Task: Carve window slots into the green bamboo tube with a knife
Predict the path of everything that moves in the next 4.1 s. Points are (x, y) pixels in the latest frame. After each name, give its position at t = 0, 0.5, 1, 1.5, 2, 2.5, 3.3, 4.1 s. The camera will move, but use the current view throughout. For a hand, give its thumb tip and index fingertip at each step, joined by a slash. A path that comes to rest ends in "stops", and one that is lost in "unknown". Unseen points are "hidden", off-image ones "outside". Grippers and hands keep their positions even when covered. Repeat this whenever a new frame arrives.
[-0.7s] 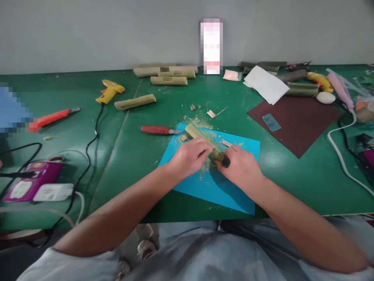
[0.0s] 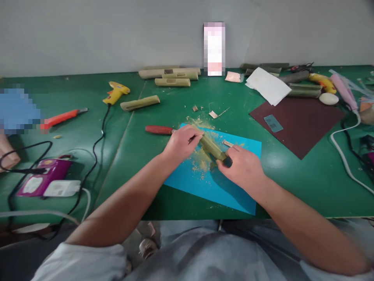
small scraping blade: (193, 138) (194, 141) (205, 154) (193, 140) (194, 143) (195, 141) (196, 137) (206, 154)
left hand: (199, 133)/(202, 135) (199, 134)/(202, 136) (209, 147)/(212, 148) (205, 142)/(206, 145) (203, 141)/(203, 146) unknown

